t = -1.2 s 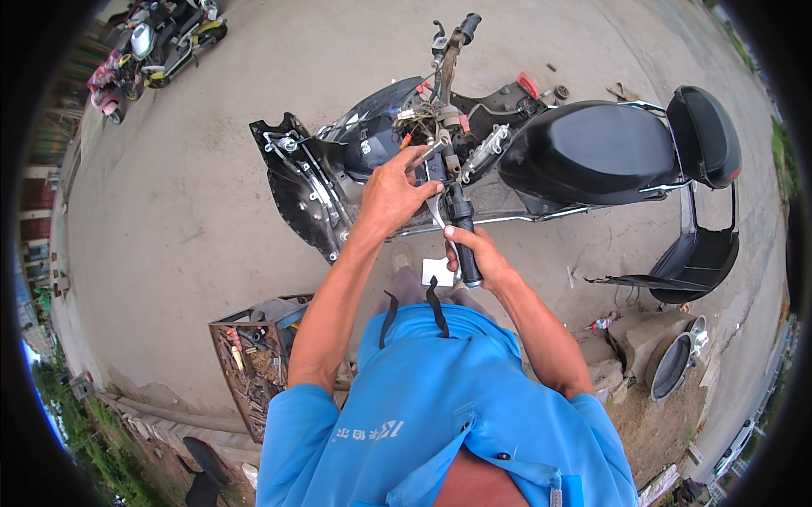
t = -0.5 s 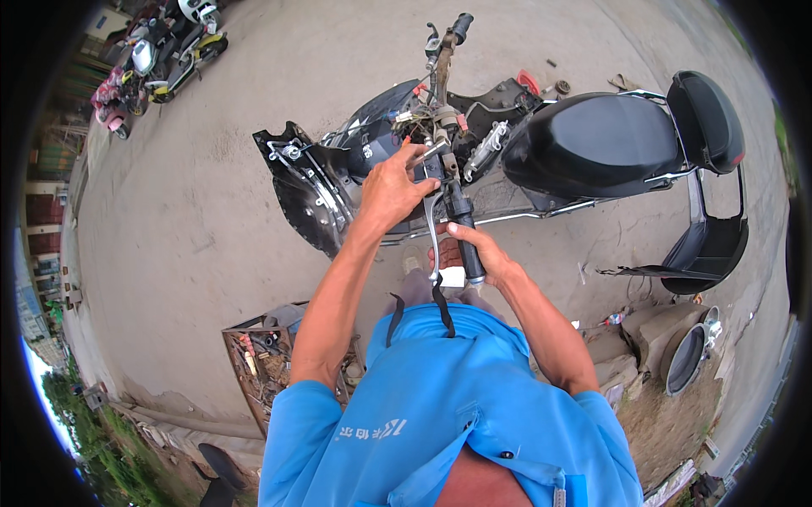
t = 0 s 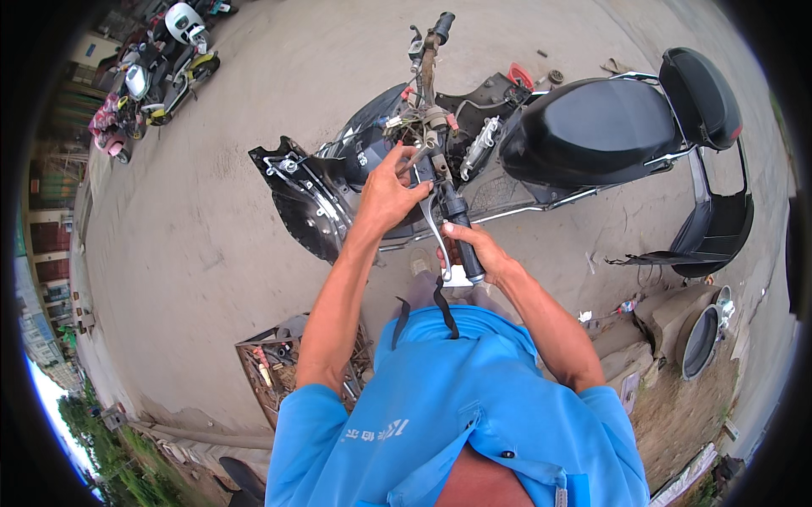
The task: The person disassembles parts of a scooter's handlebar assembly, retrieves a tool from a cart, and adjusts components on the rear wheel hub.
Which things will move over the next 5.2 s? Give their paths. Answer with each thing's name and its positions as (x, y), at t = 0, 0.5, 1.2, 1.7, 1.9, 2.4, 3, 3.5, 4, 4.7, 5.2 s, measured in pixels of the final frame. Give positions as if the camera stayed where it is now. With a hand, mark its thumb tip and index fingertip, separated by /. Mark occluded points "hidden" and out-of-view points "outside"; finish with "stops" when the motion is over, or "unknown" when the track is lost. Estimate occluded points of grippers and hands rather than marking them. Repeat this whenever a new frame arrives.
L-shaped metal socket wrench: (411, 161) (404, 167) (380, 149) (370, 142) (365, 138) (375, 134) (409, 122) (417, 120) (422, 145) (645, 285) (699, 255)
left hand: (430, 185)/(415, 154) (428, 186)/(414, 157) (420, 177)/(408, 157) (395, 158)/(389, 159) (389, 151)/(378, 157) (402, 155)/(399, 155) (412, 158)/(410, 155) (419, 158)/(415, 152) (424, 170)/(430, 174) (651, 273)/(649, 263) (697, 196)/(692, 189)
right hand: (448, 224)/(438, 236) (444, 225)/(436, 235) (441, 226)/(438, 234) (442, 224)/(426, 234) (439, 226)/(427, 234) (438, 228)/(430, 237) (446, 222)/(427, 228) (449, 219)/(428, 224) (487, 231)/(483, 220) (637, 287)/(638, 280) (698, 256)/(689, 258)

